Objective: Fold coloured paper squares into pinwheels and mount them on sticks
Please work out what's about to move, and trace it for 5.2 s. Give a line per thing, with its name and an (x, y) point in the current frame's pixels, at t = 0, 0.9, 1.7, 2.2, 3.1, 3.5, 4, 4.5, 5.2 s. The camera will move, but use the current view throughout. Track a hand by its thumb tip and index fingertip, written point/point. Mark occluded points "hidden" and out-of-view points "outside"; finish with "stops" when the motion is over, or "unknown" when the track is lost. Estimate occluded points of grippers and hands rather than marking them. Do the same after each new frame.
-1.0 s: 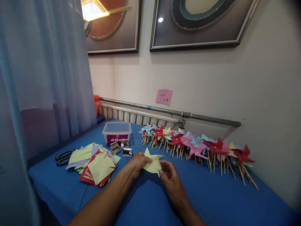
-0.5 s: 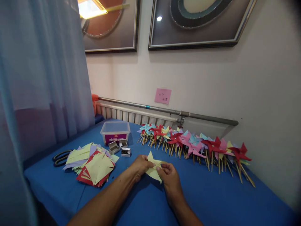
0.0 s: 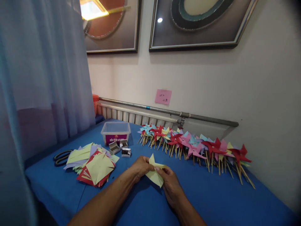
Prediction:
pale yellow paper pinwheel: (155, 170) (156, 169) (164, 166) (160, 164) (158, 167) (156, 168) (156, 167) (157, 168) (160, 166)
left hand: (157, 170)/(155, 167) (158, 166)/(152, 166) (159, 166)/(159, 171) (155, 166)/(155, 170) (160, 166)/(155, 165) (160, 168)/(158, 167) (158, 166)/(157, 166) (160, 166)/(157, 165) (136, 154)/(136, 156)
right hand: (155, 165)/(154, 165) (155, 165)/(155, 166) (163, 162)/(161, 162) (159, 164)/(158, 163) (157, 165)/(156, 166) (157, 164)/(155, 166) (157, 165)/(155, 168) (157, 165)/(157, 167) (159, 164)/(159, 166)

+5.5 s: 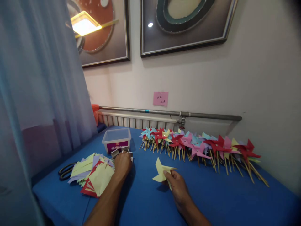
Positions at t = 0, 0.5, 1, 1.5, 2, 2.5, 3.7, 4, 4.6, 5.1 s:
left hand: (127, 158)/(128, 159) (129, 158)/(129, 158) (129, 157)/(129, 158) (146, 171)/(146, 171) (146, 171)/(148, 172) (146, 169)/(148, 172) (147, 171)/(148, 173) (146, 170)/(147, 171) (163, 171)/(161, 171) (162, 173)/(162, 174)
right hand: (161, 170)/(162, 174) (162, 169)/(161, 173) (162, 169)/(161, 174) (168, 167)/(167, 169) (168, 167)/(167, 170) (168, 167)/(167, 171) (167, 167)/(167, 171) (167, 167)/(167, 170) (165, 167)/(165, 169) (162, 168)/(161, 171)

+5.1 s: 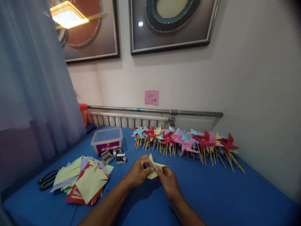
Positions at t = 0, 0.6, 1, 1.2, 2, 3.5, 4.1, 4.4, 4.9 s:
right hand: (154, 165)/(153, 168) (153, 166)/(152, 170) (152, 167)/(152, 168) (152, 167)/(152, 169) (152, 168)/(153, 172) stops

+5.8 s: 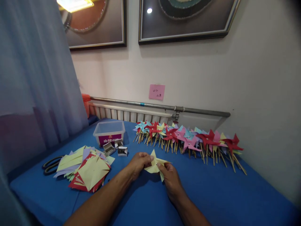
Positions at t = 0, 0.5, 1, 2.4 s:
left hand: (156, 158)/(151, 162) (157, 164)/(155, 163) (158, 165)/(156, 165) (106, 190)/(109, 180)

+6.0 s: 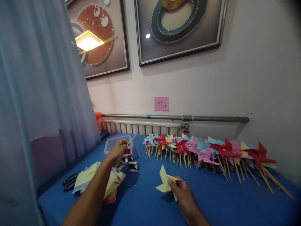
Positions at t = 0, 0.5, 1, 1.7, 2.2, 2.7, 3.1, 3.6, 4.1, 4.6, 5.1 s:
pale yellow paper pinwheel: (166, 181) (170, 180) (170, 179) (169, 179) (170, 178) (170, 178) (174, 176) (172, 169) (167, 162) (173, 163) (171, 164)
thin wooden stick: (130, 141) (152, 165) (162, 185) hidden hidden hidden (166, 186) (165, 183) (164, 176) (168, 178) (166, 178)
small metal pin: hidden hidden hidden hidden hidden hidden hidden (173, 168) (167, 162) (173, 163) (171, 163)
left hand: (127, 147)/(129, 147) (150, 170)/(151, 173) (162, 185)/(160, 190) (163, 187)/(162, 192) (166, 187)/(163, 194) (166, 188)/(164, 195) (164, 190)/(163, 193) (162, 190)/(161, 194) (161, 184)/(160, 190) (162, 188)/(162, 192) (161, 188)/(163, 192)
right hand: (165, 178)/(166, 180) (168, 177)/(170, 176) (169, 177)/(170, 174) (168, 177)/(170, 176) (169, 176)/(170, 176) (170, 175)/(171, 174) (174, 173)/(176, 174) (178, 170)/(179, 171) (161, 181)/(162, 188) (165, 179)/(166, 186) (164, 179)/(165, 187)

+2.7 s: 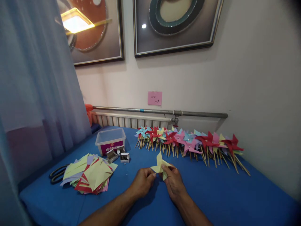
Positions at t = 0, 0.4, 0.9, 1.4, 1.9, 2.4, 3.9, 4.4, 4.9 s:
pale yellow paper pinwheel: (160, 165) (164, 163) (162, 158) (158, 152) (163, 152) (162, 153) (140, 131) stops
thin wooden stick: hidden (156, 173) (155, 170) (154, 164) (158, 165) (157, 166) hidden hidden hidden
small metal pin: hidden hidden (163, 157) (158, 151) (163, 152) (162, 152) hidden hidden hidden
left hand: (156, 174)/(154, 180) (154, 175)/(153, 178) (152, 176)/(152, 180) (152, 171)/(151, 176) (152, 175)/(152, 177) (151, 174)/(153, 177) (134, 143)/(134, 142) unknown
right hand: (160, 163)/(161, 162) (164, 161)/(166, 162) (168, 158)/(168, 159) (152, 168)/(152, 174) (155, 166)/(156, 173) (155, 167)/(155, 173) (152, 168)/(152, 174) stops

